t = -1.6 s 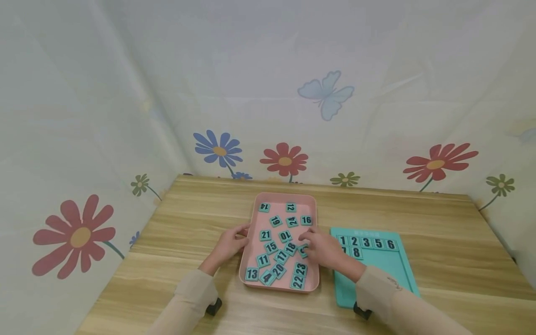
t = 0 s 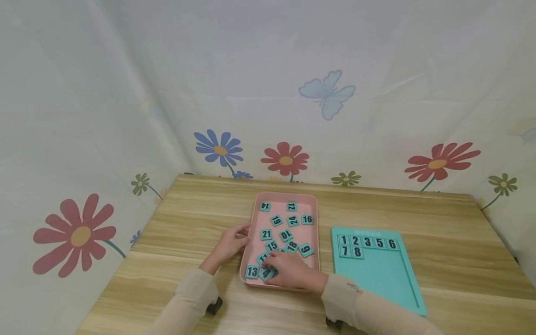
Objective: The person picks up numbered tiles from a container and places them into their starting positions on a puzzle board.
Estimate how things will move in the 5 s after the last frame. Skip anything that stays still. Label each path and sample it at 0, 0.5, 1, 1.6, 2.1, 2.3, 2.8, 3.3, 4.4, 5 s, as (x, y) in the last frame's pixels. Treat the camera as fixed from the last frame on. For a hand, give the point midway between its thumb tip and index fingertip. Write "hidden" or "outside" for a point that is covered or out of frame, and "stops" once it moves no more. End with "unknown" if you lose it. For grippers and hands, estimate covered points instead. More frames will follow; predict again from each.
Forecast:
teal number 4 tile: (266, 274) (268, 266) (296, 245) (348, 228) (372, 230) (373, 234) (374, 241) (379, 240) (380, 246) (380, 246)
teal number 5 tile: (379, 243) (379, 243) (379, 243) hidden hidden hidden hidden (381, 255) (383, 261) (383, 261)
right hand: (258, 272) (264, 263) (291, 245) (342, 228) (364, 229) (366, 231) (367, 239) (372, 239) (380, 249) (373, 260)

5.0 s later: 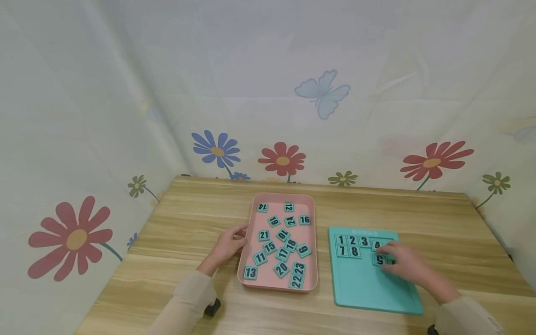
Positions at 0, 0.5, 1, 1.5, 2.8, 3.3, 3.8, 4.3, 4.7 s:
teal number 5 tile: (379, 260) (380, 261) (379, 262) (379, 269) (390, 245) stops
right hand: (370, 259) (366, 260) (366, 261) (369, 269) (381, 243) (371, 242) (380, 252) (377, 258) (382, 264)

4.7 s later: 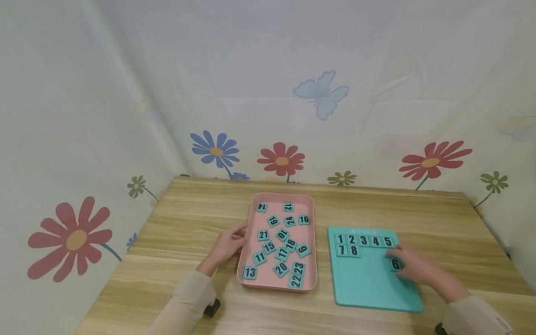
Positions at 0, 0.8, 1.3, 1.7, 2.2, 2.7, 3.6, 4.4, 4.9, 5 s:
teal number 6 tile: (395, 264) (353, 266) (358, 259) (344, 250) stops
teal number 7 tile: (342, 250) (342, 250) (351, 252) stops
teal number 8 tile: (353, 250) hidden hidden hidden hidden (366, 252) hidden (366, 251) stops
right hand: (381, 264) (340, 264) (344, 257) (332, 248) (332, 247) (349, 251) (323, 236) (296, 246) (293, 249) (292, 250)

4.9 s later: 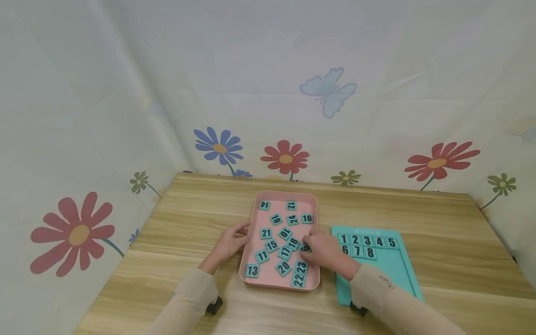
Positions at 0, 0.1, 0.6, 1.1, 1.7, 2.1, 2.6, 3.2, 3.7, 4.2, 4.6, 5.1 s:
teal number 9 tile: (305, 248) (305, 250) (305, 250) (320, 238) (362, 239) (379, 244) (383, 254) stops
right hand: (296, 248) (295, 250) (294, 246) (310, 236) (352, 237) (368, 243) (374, 254) (372, 253) (364, 250) (337, 238) (311, 239) (288, 252)

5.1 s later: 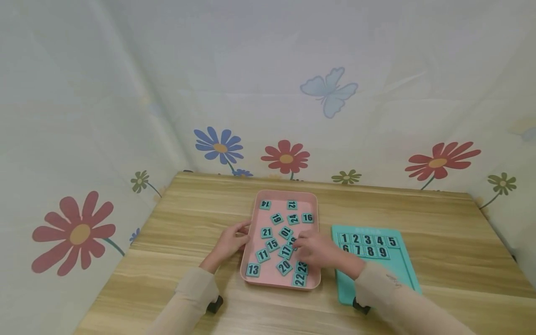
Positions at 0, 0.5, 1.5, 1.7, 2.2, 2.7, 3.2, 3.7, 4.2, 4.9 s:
teal number 10 tile: (286, 233) (286, 233) (286, 233) (285, 232) (283, 233) (282, 233) (285, 232) (306, 229) (339, 232) (377, 239)
right hand: (289, 252) (278, 260) (279, 238) (281, 233) (274, 232) (274, 232) (279, 231) (299, 228) (330, 230) (368, 236)

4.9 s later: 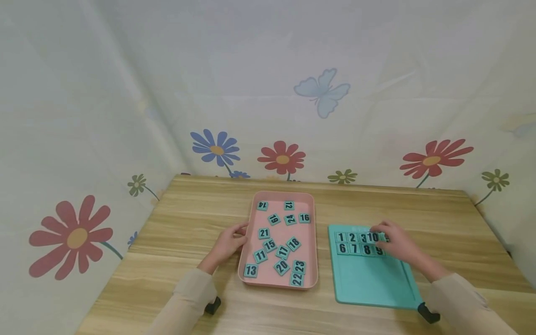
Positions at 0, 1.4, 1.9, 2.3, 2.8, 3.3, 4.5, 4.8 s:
teal number 10 tile: (373, 237) (392, 251) stops
right hand: (364, 235) (384, 250) (374, 238) (354, 228) (322, 230) (291, 238) (255, 252) (254, 254)

